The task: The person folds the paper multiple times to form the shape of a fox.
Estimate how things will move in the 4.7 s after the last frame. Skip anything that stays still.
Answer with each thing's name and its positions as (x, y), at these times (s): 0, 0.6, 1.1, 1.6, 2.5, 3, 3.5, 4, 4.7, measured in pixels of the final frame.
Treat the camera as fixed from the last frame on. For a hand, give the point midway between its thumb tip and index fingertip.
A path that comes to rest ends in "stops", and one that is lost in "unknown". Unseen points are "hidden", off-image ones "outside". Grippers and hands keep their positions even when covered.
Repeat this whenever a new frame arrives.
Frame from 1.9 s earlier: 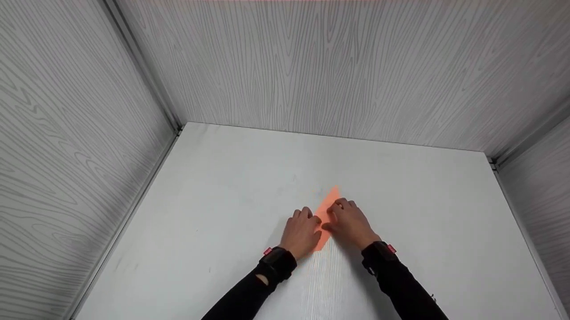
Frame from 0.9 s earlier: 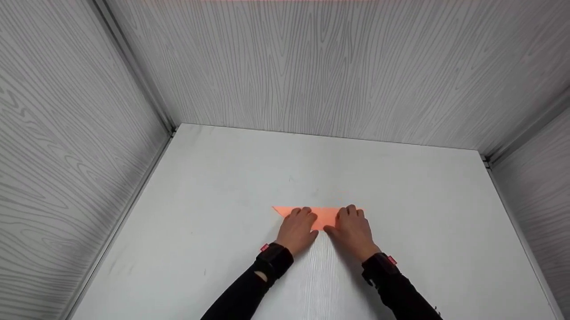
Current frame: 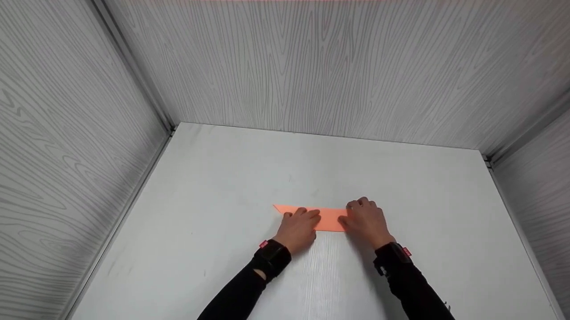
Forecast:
left hand: (314, 219) (312, 219) (313, 219) (313, 221) (313, 220) (315, 220) (315, 226) (318, 226) (320, 229)
right hand: (342, 210) (350, 209) (344, 214) (336, 226) (324, 233) (320, 238) (322, 249) (326, 230) (326, 210)

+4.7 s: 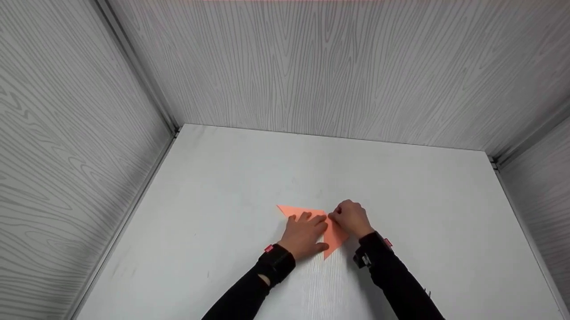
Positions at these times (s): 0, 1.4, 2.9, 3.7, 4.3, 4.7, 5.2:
right hand: (330, 212) (343, 227) (339, 226) (339, 226) (333, 213) (341, 223) (351, 234)

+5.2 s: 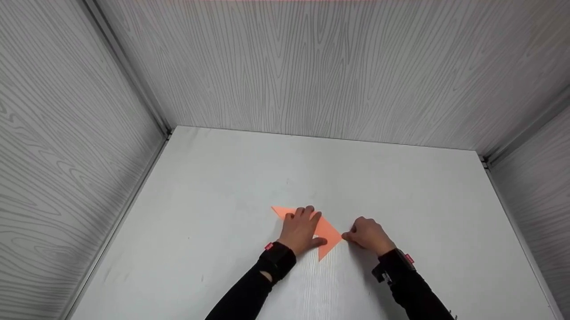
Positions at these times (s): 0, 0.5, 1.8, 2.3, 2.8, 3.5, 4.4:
left hand: (319, 222) (321, 225) (292, 210) (289, 212) (293, 208) (305, 216) (313, 229)
right hand: (345, 235) (335, 225) (325, 223) (326, 223) (321, 217) stops

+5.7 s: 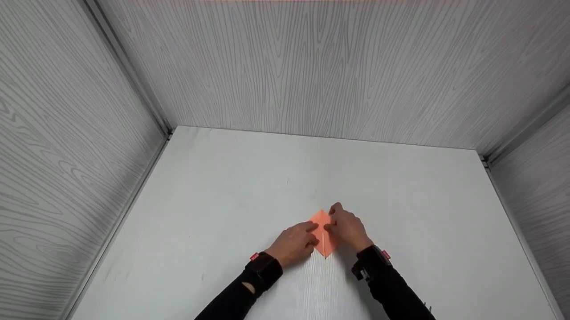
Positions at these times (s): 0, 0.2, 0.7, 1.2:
left hand: (310, 239) (311, 239) (311, 240) (300, 222)

